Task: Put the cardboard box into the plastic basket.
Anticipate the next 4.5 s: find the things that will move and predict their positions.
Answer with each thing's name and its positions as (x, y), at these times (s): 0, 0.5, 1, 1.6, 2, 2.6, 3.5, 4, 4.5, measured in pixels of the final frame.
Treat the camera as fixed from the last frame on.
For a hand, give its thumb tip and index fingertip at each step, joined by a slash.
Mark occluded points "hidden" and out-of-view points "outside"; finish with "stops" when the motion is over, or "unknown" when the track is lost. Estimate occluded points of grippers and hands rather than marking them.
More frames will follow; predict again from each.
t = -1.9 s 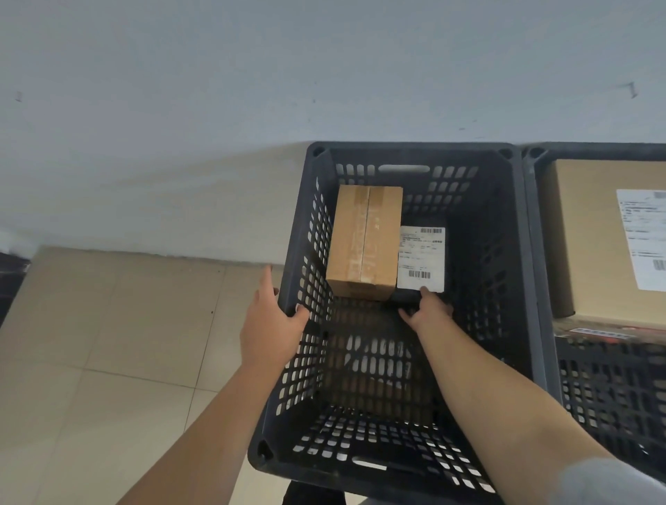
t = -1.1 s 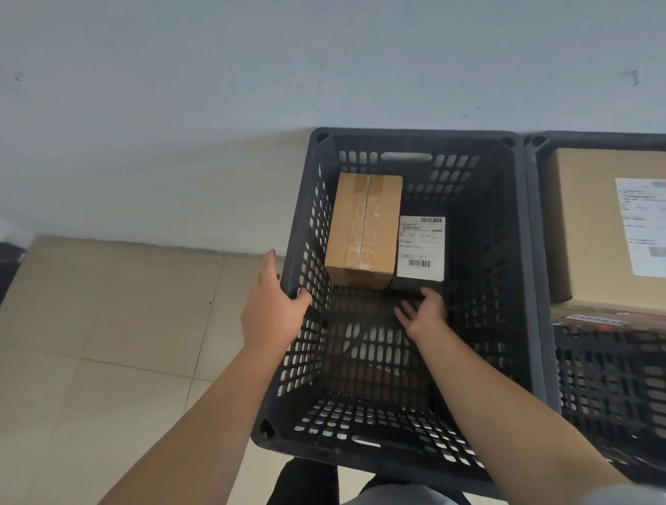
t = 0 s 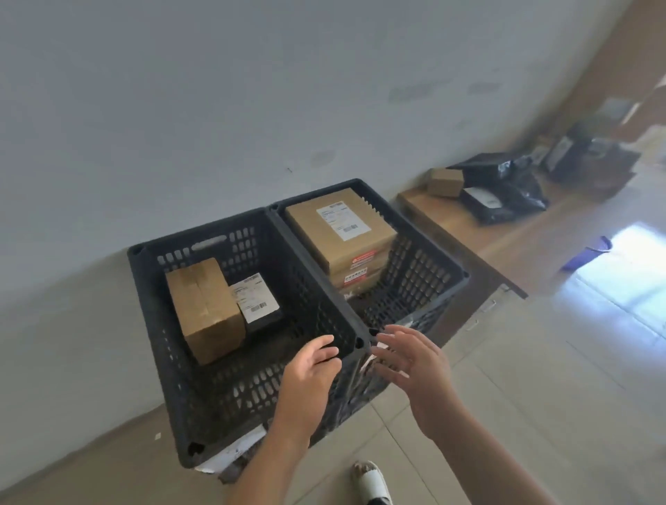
small cardboard box with white label: hidden (622, 157) (622, 157) (622, 157) (622, 157) (622, 157) (615, 161) outside outside
left hand: (337, 351)/(337, 336) (488, 332)/(491, 316) (578, 314)/(586, 301) (630, 224)/(633, 218) (647, 214)/(649, 208) outside/(658, 177) (636, 151)/(618, 142) outside/(654, 124) outside
right hand: (392, 338)/(384, 331) (554, 323)/(544, 317) (634, 319)/(624, 312) outside outside outside outside outside outside

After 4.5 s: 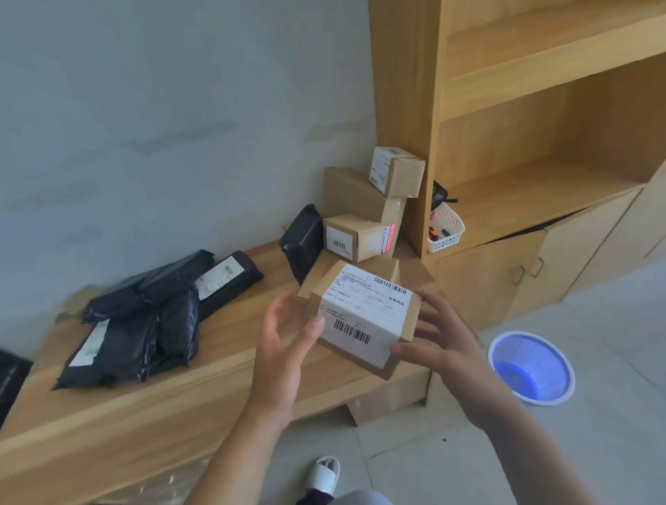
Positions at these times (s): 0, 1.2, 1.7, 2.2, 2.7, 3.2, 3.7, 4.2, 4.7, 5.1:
small cardboard box with white label: (365, 317) outside outside outside outside outside outside outside outside outside
left hand: (326, 319)/(301, 286) outside outside outside outside outside outside outside outside outside
right hand: (394, 355)/(404, 289) outside outside outside outside outside outside outside outside outside

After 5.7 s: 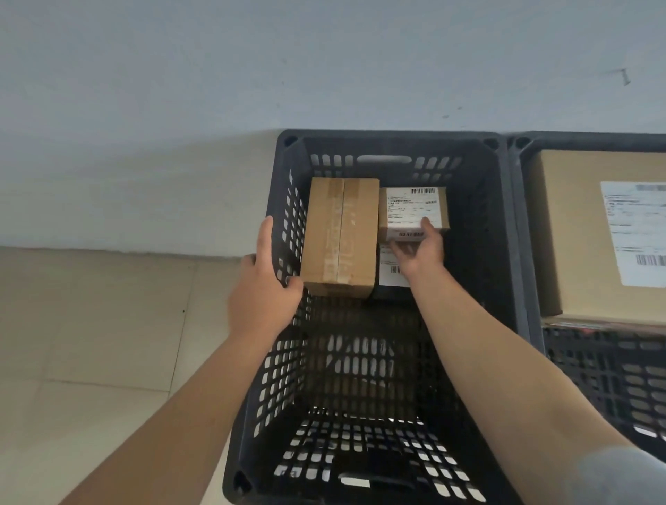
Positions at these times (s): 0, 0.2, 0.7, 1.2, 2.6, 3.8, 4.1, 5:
small cardboard box with white label: (413, 212) (412, 214) (411, 221) (396, 255) hidden hidden hidden hidden
left hand: (296, 271)/(264, 216) (295, 273)/(265, 216) (297, 270)/(266, 215) (312, 292)/(291, 233) outside outside outside outside
right hand: (415, 220)/(416, 222) (413, 223)/(414, 226) (407, 229)/(415, 230) (443, 455)/(439, 433) outside outside outside unknown

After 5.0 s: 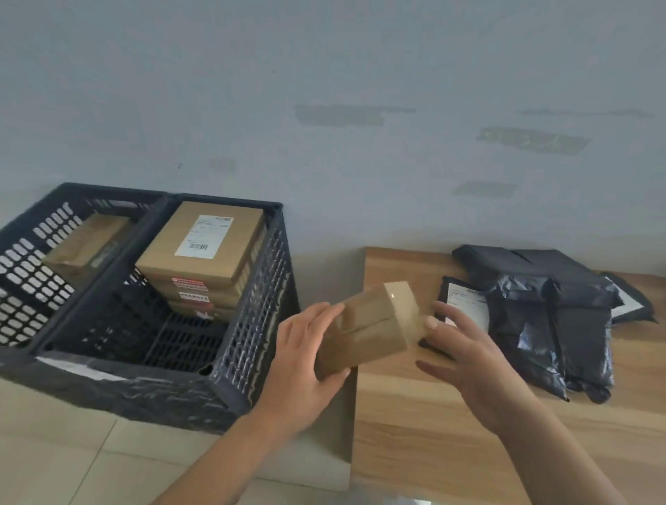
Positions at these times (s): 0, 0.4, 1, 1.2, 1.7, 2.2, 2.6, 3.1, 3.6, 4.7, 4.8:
small taped cardboard box with white label: (367, 328) (326, 404) (298, 358) (287, 334) (294, 343) (344, 484) (316, 493) outside outside outside outside
left hand: (347, 369)/(343, 305) (304, 446)/(294, 392) (243, 446)/(241, 367) (280, 391)/(252, 343) (278, 370)/(223, 292) outside/(304, 403) outside outside outside outside outside
right hand: (423, 323)/(422, 301) (344, 438)/(350, 368) (312, 442)/(353, 347) (294, 414)/(341, 331) (373, 351)/(361, 292) (390, 442)/(330, 402) (360, 443)/(311, 418) outside/(260, 486) outside outside outside

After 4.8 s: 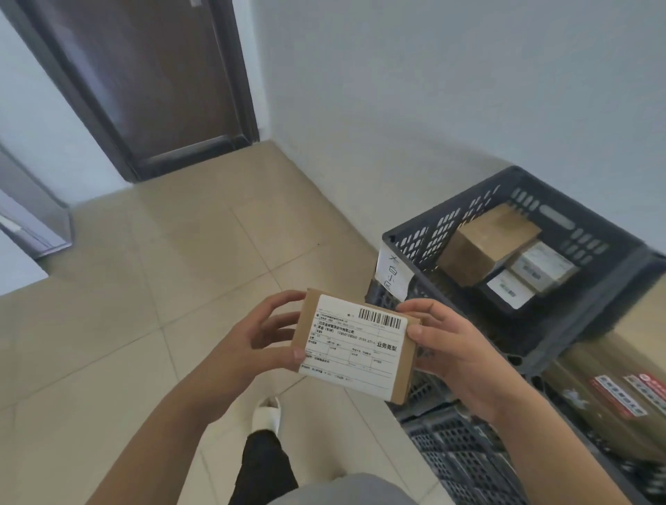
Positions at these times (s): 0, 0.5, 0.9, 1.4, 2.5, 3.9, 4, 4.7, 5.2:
small taped cardboard box with white label: (354, 346) (372, 252) (455, 247) (519, 280) stops
left hand: (306, 358)/(309, 296) (335, 238)/(377, 199) (429, 218)/(466, 192) (443, 232)/(444, 197) (442, 233)/(445, 201) (443, 230)/(444, 203) (443, 230)/(443, 203) (445, 227)/(447, 201) (416, 256)/(434, 242)
right hand: (405, 332)/(395, 319) (386, 257)/(407, 226) (456, 266)/(482, 237) (519, 290)/(535, 272) (530, 287)/(537, 269) (509, 295)/(540, 268) (508, 296)/(540, 268) (505, 284)/(545, 265) (481, 284)/(502, 281)

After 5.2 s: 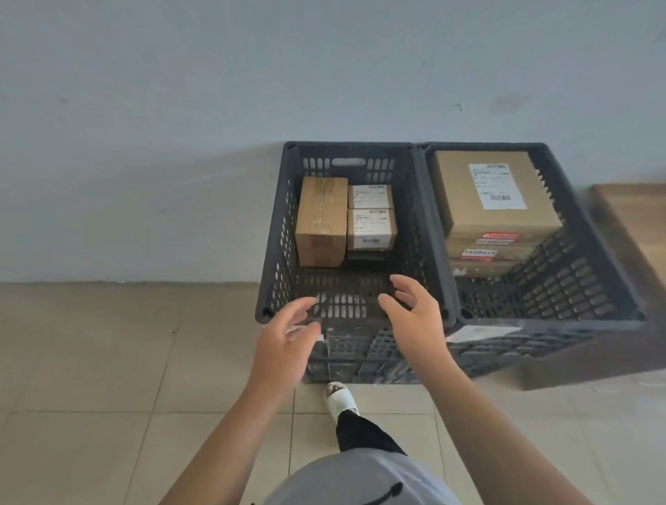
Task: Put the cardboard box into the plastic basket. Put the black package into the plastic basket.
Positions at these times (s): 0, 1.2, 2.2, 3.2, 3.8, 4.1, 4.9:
left hand: (316, 322)/(320, 299) outside outside outside outside outside outside
right hand: (383, 292)/(389, 270) outside outside outside outside outside outside

